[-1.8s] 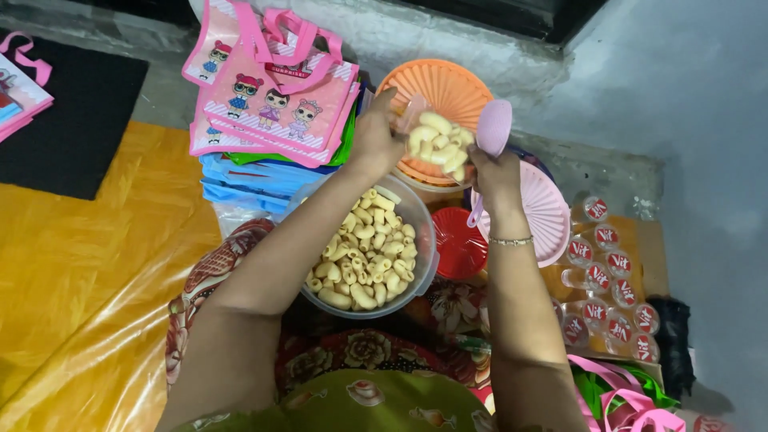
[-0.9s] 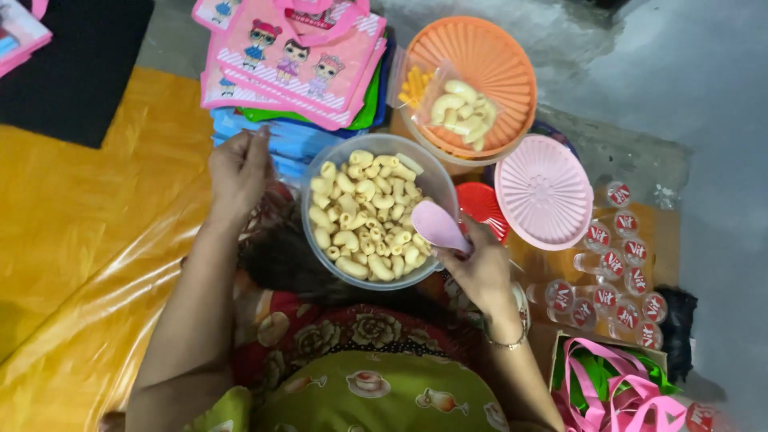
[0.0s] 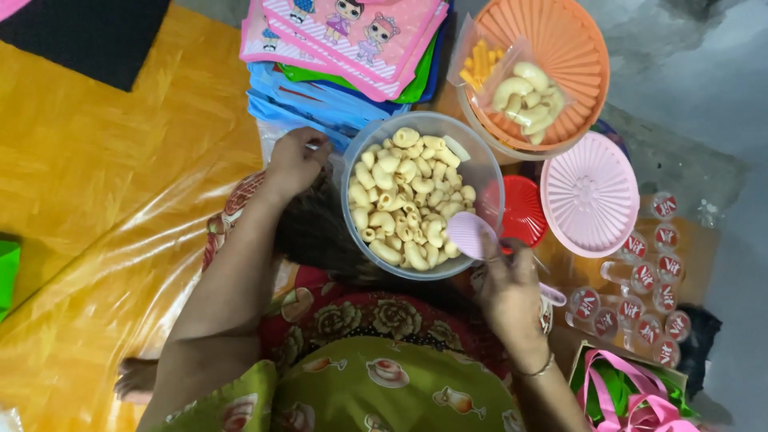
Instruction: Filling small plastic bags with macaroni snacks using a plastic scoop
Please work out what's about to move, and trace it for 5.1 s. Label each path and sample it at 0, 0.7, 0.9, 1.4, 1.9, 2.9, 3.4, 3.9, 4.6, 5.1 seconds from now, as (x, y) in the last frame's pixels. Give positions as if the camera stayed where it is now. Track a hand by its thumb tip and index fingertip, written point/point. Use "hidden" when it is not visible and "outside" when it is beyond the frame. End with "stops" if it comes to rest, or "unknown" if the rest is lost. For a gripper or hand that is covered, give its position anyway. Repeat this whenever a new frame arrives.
pink plastic scoop: (473, 236) (688, 214) (501, 193) (406, 211) (450, 238) (419, 235) (477, 216) (509, 194) (699, 235) (697, 251)
clear plastic tub of macaroni snacks: (421, 196) (438, 203) (427, 197) (426, 194) (425, 196) (424, 194) (422, 193) (426, 192) (426, 193) (417, 193)
round pink ribbed lid: (588, 193) (588, 193) (588, 193) (588, 193) (588, 193) (588, 193) (588, 193) (588, 193) (588, 193) (615, 200)
left hand: (328, 146)/(326, 137) (375, 186)/(372, 186) (361, 169)/(360, 159) (357, 167)/(359, 160) (360, 166)/(362, 158) (361, 166)/(361, 160) (358, 163)/(356, 155) (365, 170)/(354, 135) (366, 174)/(359, 138) (352, 182)/(342, 141)
right hand: (495, 261)/(484, 234) (666, 254)/(680, 229) (521, 213)/(528, 221) (444, 213)/(416, 186) (478, 260)/(458, 222) (455, 252)/(441, 237) (502, 251)/(498, 237) (533, 248)/(535, 213) (645, 252)/(648, 255) (642, 240)/(637, 250)

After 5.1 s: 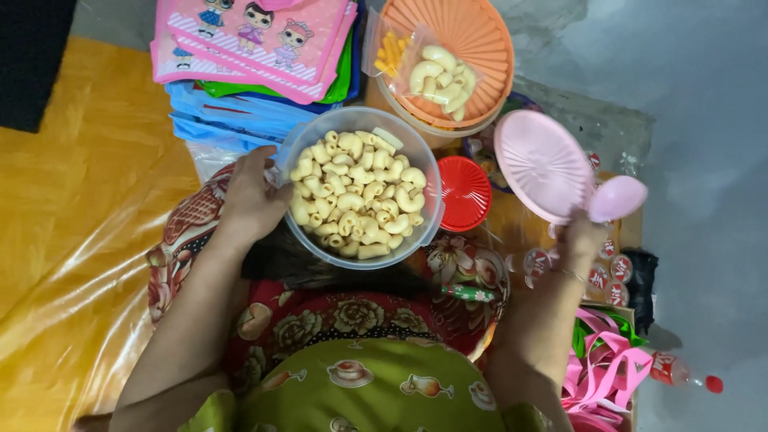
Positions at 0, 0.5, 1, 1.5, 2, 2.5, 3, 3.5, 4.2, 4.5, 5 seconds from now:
pink plastic scoop: (618, 198) (480, 193) (422, 186) (420, 191) (371, 158) (347, 168) (377, 164) (350, 183) (346, 176) stops
clear plastic tub of macaroni snacks: (358, 188) (340, 140) hidden hidden hidden hidden hidden hidden hidden hidden hidden
round pink ribbed lid: (544, 166) (381, 226) (365, 187) (367, 189) (359, 187) stops
left hand: (288, 188)/(272, 149) (278, 136)/(284, 138) (310, 171)/(289, 132) (319, 184)/(284, 137) (390, 257)/(363, 197) (382, 249)/(363, 199) (283, 175)/(292, 165) (251, 155)/(244, 164) (276, 173)/(278, 165) (282, 168)/(276, 164) (284, 163)/(275, 156)
right hand: (572, 197)/(571, 207) (463, 218)/(460, 237) (425, 215)/(445, 194) (425, 215)/(441, 194) (383, 177)/(393, 153) (366, 180)/(387, 153) (388, 199)/(403, 158) (373, 221)/(379, 189) (376, 225)/(382, 198) stops

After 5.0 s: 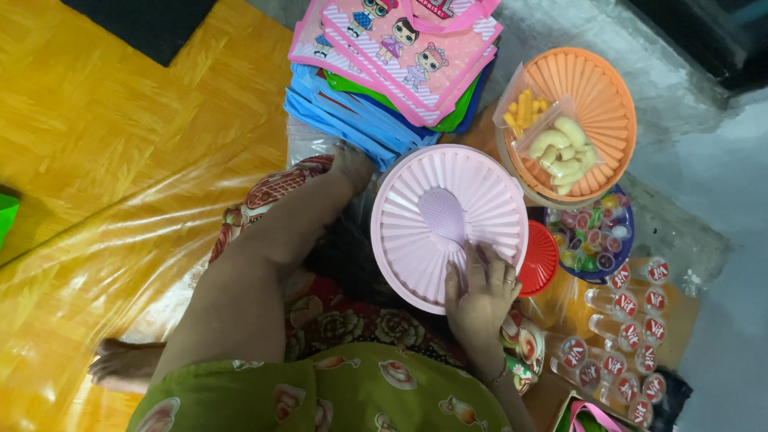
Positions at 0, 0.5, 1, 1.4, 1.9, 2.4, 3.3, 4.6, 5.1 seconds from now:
small empty clear plastic bag: hidden hidden hidden hidden hidden (384, 130) (489, 303) (491, 330) (505, 359)
left hand: (366, 168)/(359, 157) (368, 157)/(367, 155) (372, 153)/(372, 152) (378, 163)/(368, 159) (382, 137)/(375, 137) (354, 90)/(355, 92) (502, 319)/(503, 325) (489, 351)/(474, 354) (465, 351)/(501, 316)
right hand: (451, 264)/(466, 244) (451, 264)/(466, 243) (450, 265)/(466, 243) (449, 266)/(467, 241) (451, 267)/(469, 243) (449, 271)/(472, 242) (509, 322)/(486, 303) (496, 325)/(501, 311) (499, 341)/(500, 324)

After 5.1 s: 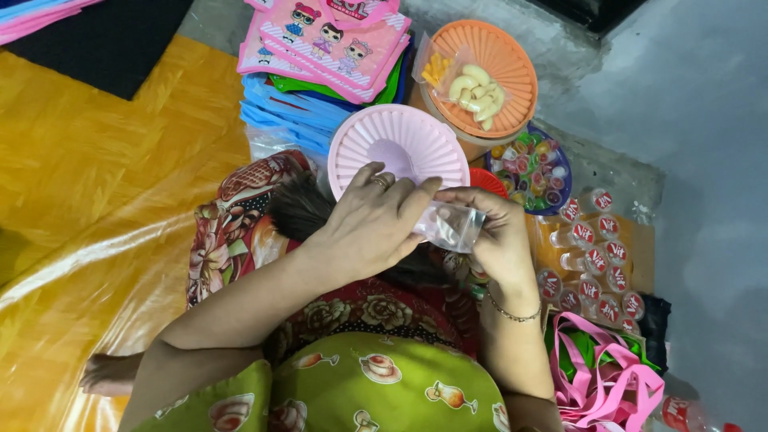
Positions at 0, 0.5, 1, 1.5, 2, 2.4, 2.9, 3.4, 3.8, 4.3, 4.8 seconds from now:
small empty clear plastic bag: (449, 224) (430, 224) (428, 224) (419, 200) (422, 220) (440, 186) (441, 192) (439, 211) (431, 238) (431, 241) (377, 176)
left hand: (420, 236)/(433, 183) (419, 233)/(428, 190) (427, 235)/(432, 193) (429, 259)/(427, 165) (386, 261)/(433, 211) (399, 190)/(395, 183) (377, 178)/(362, 120) (437, 263)/(423, 161) (426, 230)/(435, 211) (439, 264)/(440, 235) (398, 191)/(397, 145)
right hand: (440, 210)/(436, 194) (439, 216)/(444, 195) (441, 223)/(426, 215) (424, 215)/(413, 213) (464, 215)/(477, 218) (465, 200)/(480, 175) (478, 195)/(486, 197) (438, 197)/(444, 203) (399, 267)/(414, 256) (437, 312)/(441, 250) (428, 203)/(434, 194)

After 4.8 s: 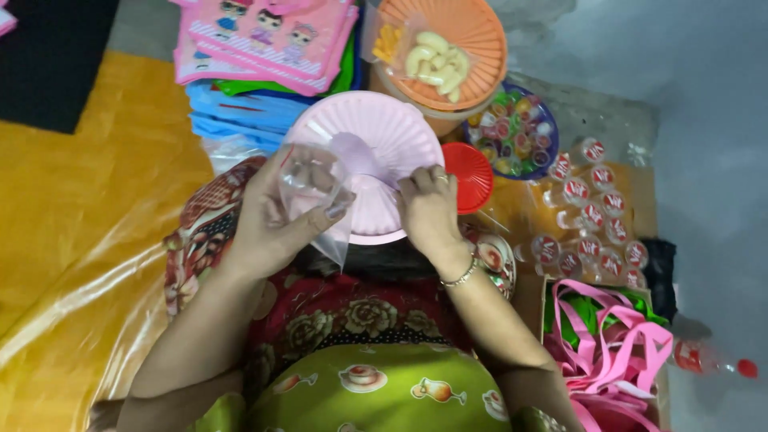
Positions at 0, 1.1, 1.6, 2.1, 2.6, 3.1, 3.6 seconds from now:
pink plastic scoop: (354, 155) (550, 123) (538, 135) (538, 151) (535, 153) (546, 149) (542, 123)
small empty clear plastic bag: (316, 196) (426, 158) (438, 175) (431, 176) (420, 177) (427, 160) (414, 158)
small orange jelly cup: hidden hidden hidden (524, 152) (531, 143) (544, 150) (538, 118)
left hand: (342, 208)/(332, 156) (431, 177)/(435, 140) (434, 193)/(439, 169) (429, 190)/(433, 171) (422, 193)/(434, 137) (427, 181)/(436, 129) (413, 178)/(418, 131)
right hand: (397, 196)/(402, 186) (563, 151)/(560, 151) (545, 160)/(544, 155) (559, 164)/(557, 165) (550, 172)/(552, 171) (561, 176)/(560, 178) (586, 151)/(583, 144)

